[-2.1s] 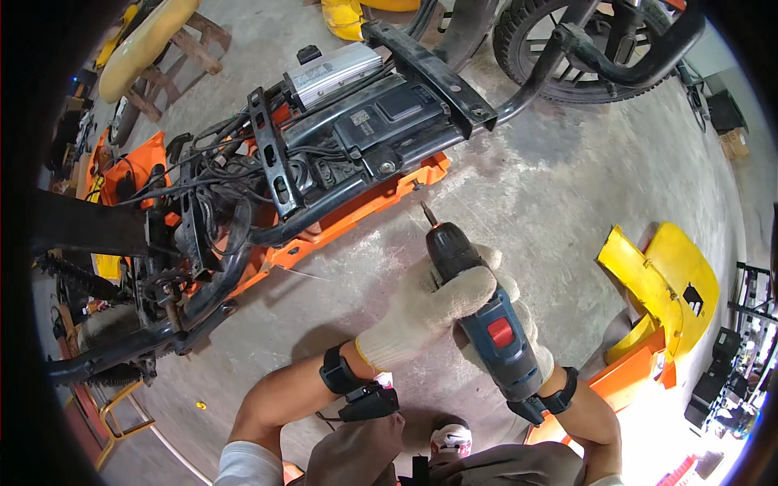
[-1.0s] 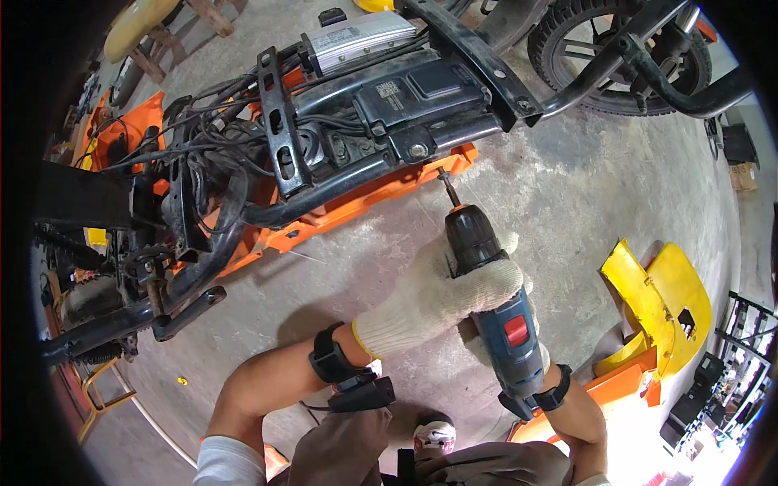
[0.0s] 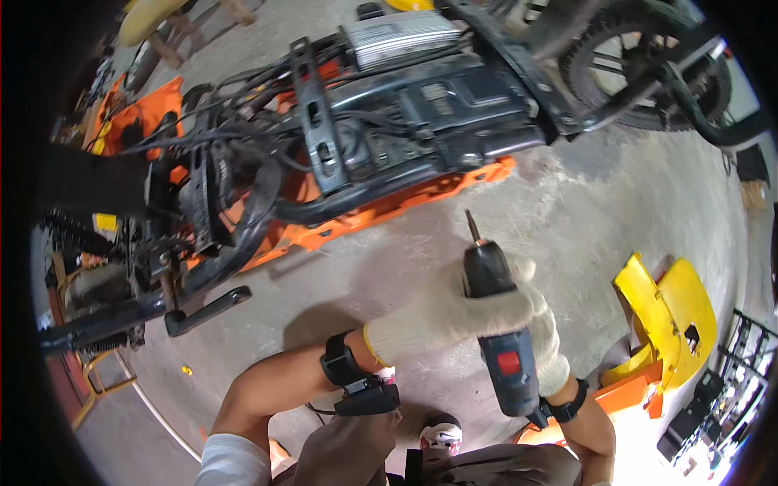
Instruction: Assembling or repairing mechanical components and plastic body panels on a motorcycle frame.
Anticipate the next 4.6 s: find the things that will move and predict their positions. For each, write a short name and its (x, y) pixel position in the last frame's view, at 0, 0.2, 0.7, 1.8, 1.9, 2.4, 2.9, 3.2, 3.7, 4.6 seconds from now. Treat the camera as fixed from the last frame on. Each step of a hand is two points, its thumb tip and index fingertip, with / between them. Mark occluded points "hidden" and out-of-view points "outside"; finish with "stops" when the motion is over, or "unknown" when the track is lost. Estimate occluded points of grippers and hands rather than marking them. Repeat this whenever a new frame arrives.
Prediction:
blue and black cordless drill: (502, 330) (472, 352) (417, 349) (394, 364) (392, 381) (324, 355) (294, 365) (291, 361) (282, 364) (364, 366)
left hand: (523, 309)/(525, 272) (474, 342)/(477, 294) (411, 336)/(416, 286) (386, 370)/(406, 304) (379, 387)/(402, 320) (262, 352)/(290, 321) (227, 350)/(267, 332) (227, 342)/(266, 330) (223, 336)/(258, 325) (202, 285)/(221, 264)
right hand: (482, 338)/(487, 299) (485, 322)/(454, 320) (454, 311)/(410, 311) (403, 382)/(393, 327) (399, 383)/(383, 341) (350, 371)/(334, 368) (327, 349)/(296, 362) (323, 342)/(296, 358) (291, 378)/(294, 359) (379, 388)/(375, 350)

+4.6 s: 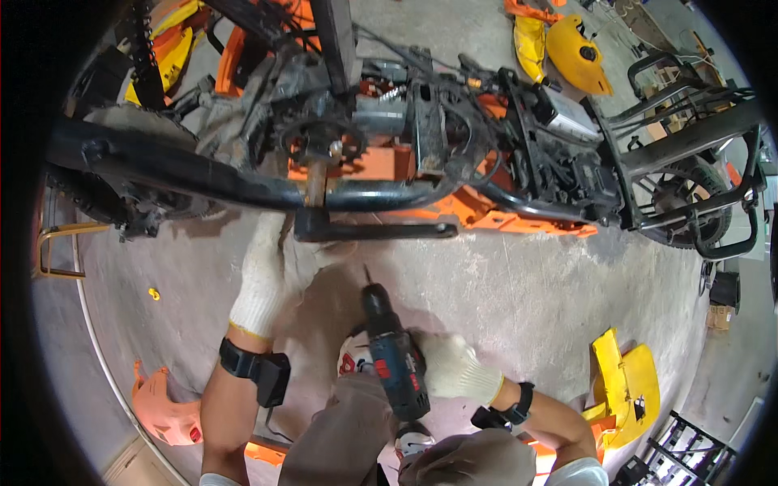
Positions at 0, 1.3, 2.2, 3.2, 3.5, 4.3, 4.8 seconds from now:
blue and black cordless drill: (394, 352) outside hidden hidden hidden hidden hidden
left hand: (278, 204)/(313, 195) outside outside unknown
right hand: (406, 376)/(408, 340) outside unknown

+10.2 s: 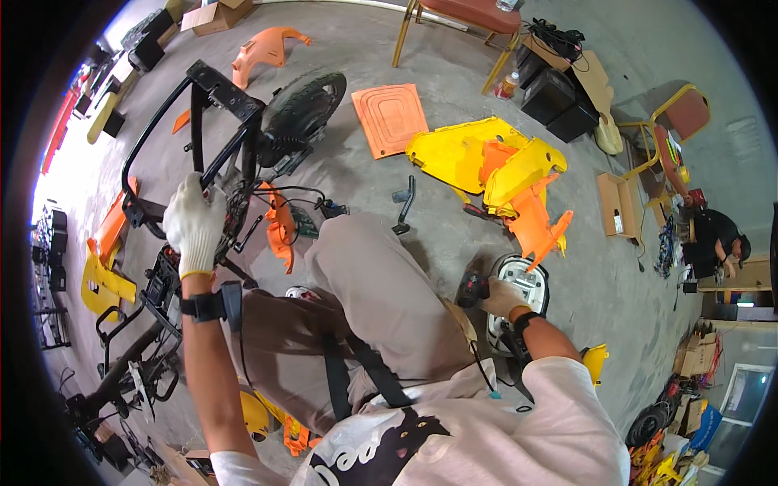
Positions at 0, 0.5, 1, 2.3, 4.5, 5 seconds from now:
blue and black cordless drill: (470, 287) (445, 257) (441, 263) hidden hidden hidden
left hand: (214, 188)/(198, 182) (216, 184)/(198, 187) (215, 170)/(203, 195) (205, 327)/(212, 323) (190, 315)/(192, 304) (212, 296)/(215, 289)
right hand: (483, 302)/(493, 288) (458, 270)/(463, 253) (444, 267)/(452, 260) (168, 234)/(183, 206) (167, 217)/(188, 216) (166, 225)/(187, 222)

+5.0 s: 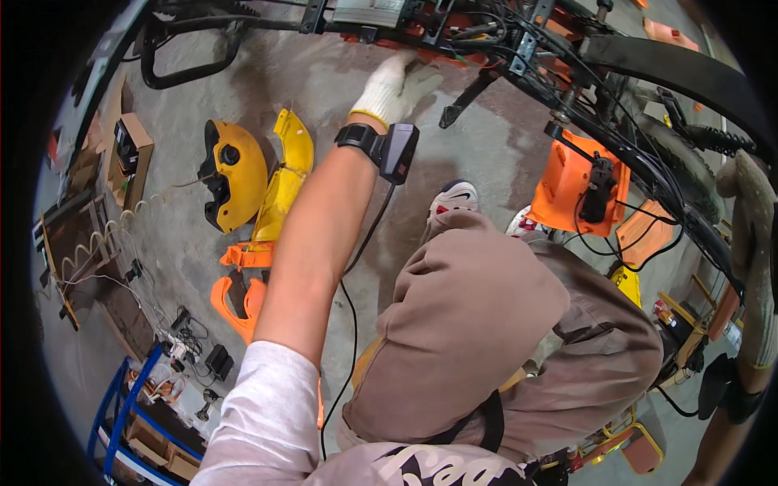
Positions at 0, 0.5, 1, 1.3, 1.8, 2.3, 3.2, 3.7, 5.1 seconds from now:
left hand: (407, 51)/(420, 51) (423, 50)/(430, 48) (419, 50)/(425, 56) (411, 54)/(415, 57) (431, 73)/(445, 76) (492, 108)/(500, 103) (490, 105)/(500, 103) unknown
right hand: (737, 148)/(717, 183) (739, 154)/(720, 174) (745, 172)/(726, 172) (733, 159)/(719, 144) (704, 184)/(710, 176) (707, 151)/(699, 191) (695, 140)/(676, 154) (701, 76)/(678, 79) (635, 390)/(633, 378)

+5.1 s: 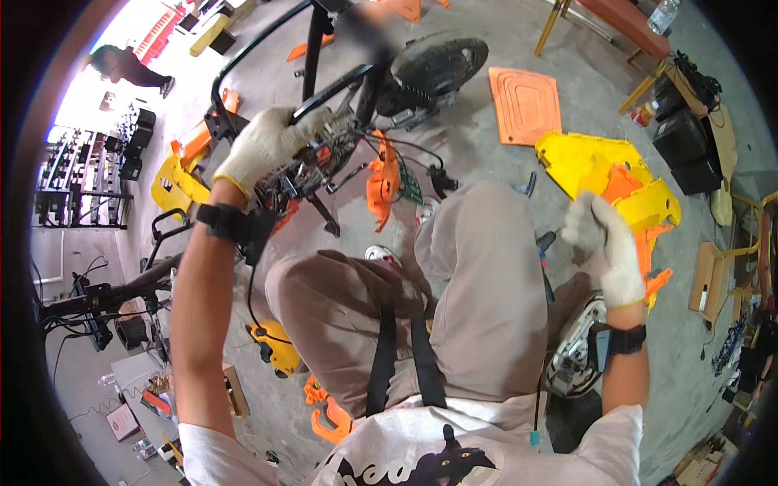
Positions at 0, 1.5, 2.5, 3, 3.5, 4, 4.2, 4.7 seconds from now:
left hand: (327, 116)/(300, 139) (266, 103)/(248, 119) (261, 100)/(240, 120) (263, 100)/(242, 120) (260, 100)/(241, 119) (257, 99)/(239, 117) stops
right hand: (597, 198)/(580, 195) (587, 361)/(584, 361) (559, 345)/(560, 343) (552, 341)/(561, 336) (573, 359)/(581, 360) (553, 353)/(564, 352) (546, 356)/(560, 352) (574, 371)/(570, 374)

